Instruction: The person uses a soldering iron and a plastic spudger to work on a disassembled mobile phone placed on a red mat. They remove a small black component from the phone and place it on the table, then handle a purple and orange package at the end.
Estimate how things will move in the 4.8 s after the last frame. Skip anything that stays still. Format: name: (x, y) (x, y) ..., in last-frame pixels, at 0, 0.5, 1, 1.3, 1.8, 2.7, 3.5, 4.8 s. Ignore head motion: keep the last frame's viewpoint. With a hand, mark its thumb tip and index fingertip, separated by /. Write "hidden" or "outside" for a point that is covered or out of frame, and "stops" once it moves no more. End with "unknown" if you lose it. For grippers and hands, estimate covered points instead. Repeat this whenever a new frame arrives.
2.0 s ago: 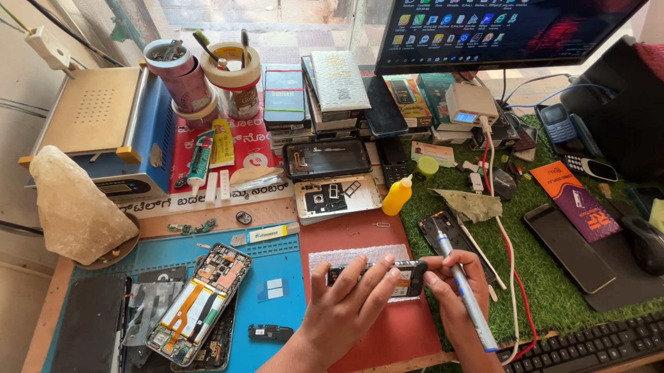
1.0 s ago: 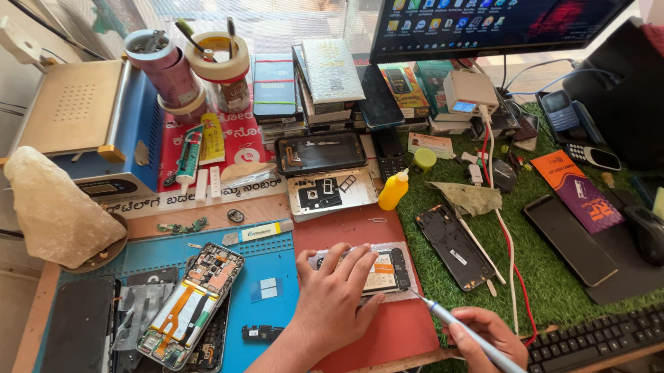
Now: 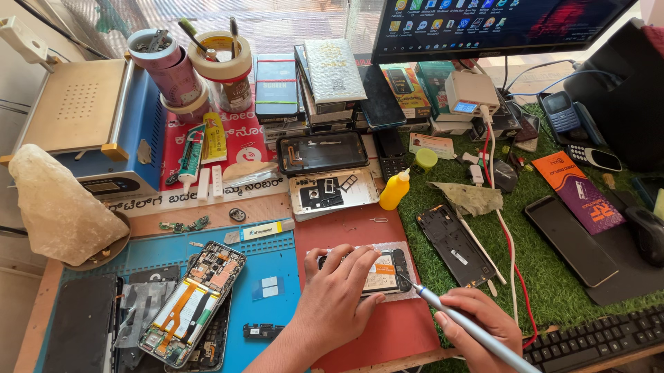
grey-blue pen-shaped electric screwdriver: (475, 332) (475, 323) (432, 315) (403, 339) (462, 328) (500, 331) (497, 297) (489, 317)
right hand: (444, 320)/(445, 304) (437, 306)/(439, 292) (405, 286)/(415, 291) (393, 312)/(400, 309) (445, 318)/(450, 307) (477, 314)/(470, 303) (464, 291)/(462, 291) (464, 301)/(456, 292)

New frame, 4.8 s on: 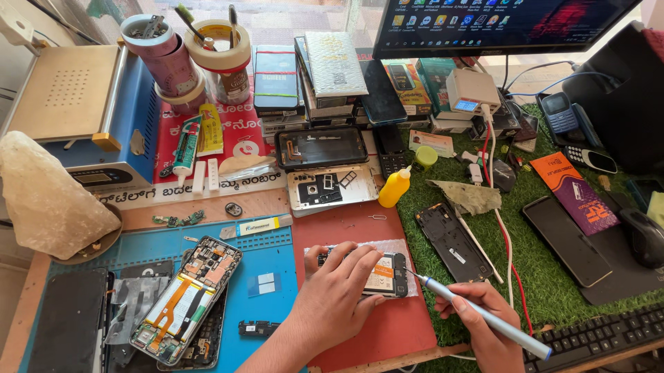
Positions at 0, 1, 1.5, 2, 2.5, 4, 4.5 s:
grey-blue pen-shaped electric screwdriver: (485, 316) (463, 331) (468, 331) (486, 333) (485, 314) (457, 334) (465, 315)
right hand: (460, 300)/(452, 291) (437, 309)/(439, 298) (450, 311)/(450, 297) (465, 311)/(457, 302) (455, 296)/(449, 292) (440, 315)/(441, 303) (435, 292)/(444, 280)

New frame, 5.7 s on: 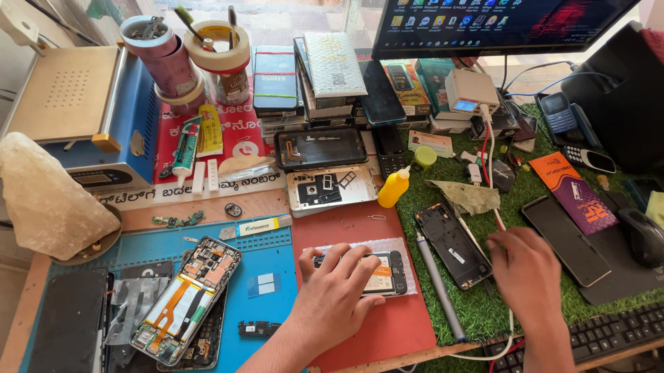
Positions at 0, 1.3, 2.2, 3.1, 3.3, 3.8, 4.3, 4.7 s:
thin white pry tool: (477, 245) (464, 338) (434, 339) (424, 342) (416, 342) (433, 344) (456, 338) (460, 318)
right hand: (494, 242)/(493, 236) (454, 322)/(447, 311) (428, 329)/(424, 320) (414, 331)/(415, 324) (407, 333)/(411, 327) (425, 334)/(423, 322) (443, 327)/(441, 317) (447, 315)/(448, 302)

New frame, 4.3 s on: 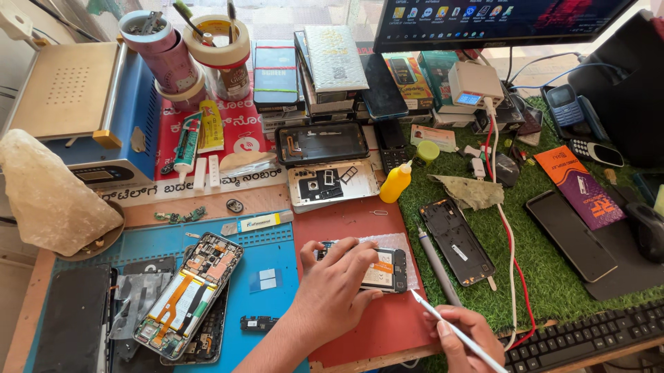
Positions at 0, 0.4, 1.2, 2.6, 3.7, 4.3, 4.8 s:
thin white pry tool: (460, 334) (464, 313) (458, 306) (452, 293) (417, 338) (430, 338) (434, 335)
right hand: (446, 322)/(444, 312) (451, 310)/(451, 297) (450, 302)/(445, 292) (444, 293)/(432, 294) (407, 324)/(416, 322) (418, 325)/(423, 320) (423, 326)/(424, 317)

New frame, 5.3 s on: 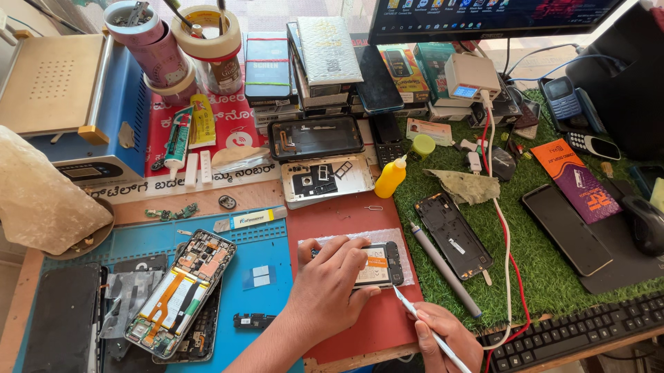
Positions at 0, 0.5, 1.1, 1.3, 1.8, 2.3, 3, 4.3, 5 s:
thin white pry tool: (434, 334) (435, 334) (418, 339) (426, 334) (426, 335) (431, 334) (409, 338) (424, 279) (421, 271)
right hand: (420, 322)/(421, 315) (421, 322)/(420, 314) (407, 327)/(411, 322) (418, 331)/(420, 320) (416, 329)/(417, 318) (416, 322)/(417, 311) (399, 335)/(404, 329) (397, 290)/(410, 269) (397, 288)/(409, 266)

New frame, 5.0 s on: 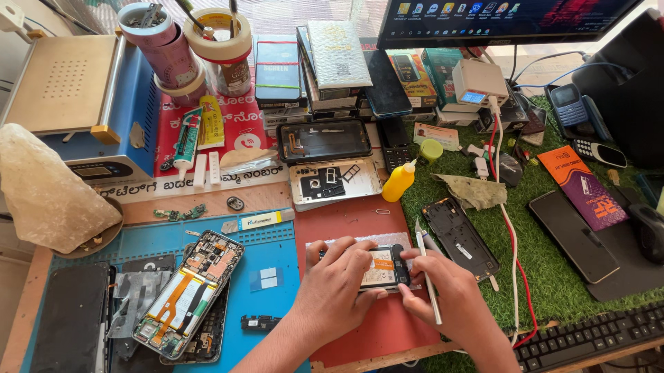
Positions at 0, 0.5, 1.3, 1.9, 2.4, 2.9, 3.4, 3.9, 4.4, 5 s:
thin white pry tool: (427, 275) (431, 285) (464, 313) (463, 301) (464, 297) (462, 296) (466, 303) (478, 297) (456, 289) (457, 280)
right hand: (403, 291)/(415, 269) (411, 281)/(422, 273) (445, 304)/(445, 292) (446, 292)/(442, 283) (448, 288)/(442, 282) (446, 287)/(437, 284) (460, 290)/(448, 291) (467, 285)/(459, 274) (442, 278)/(435, 272) (441, 271)/(435, 266)

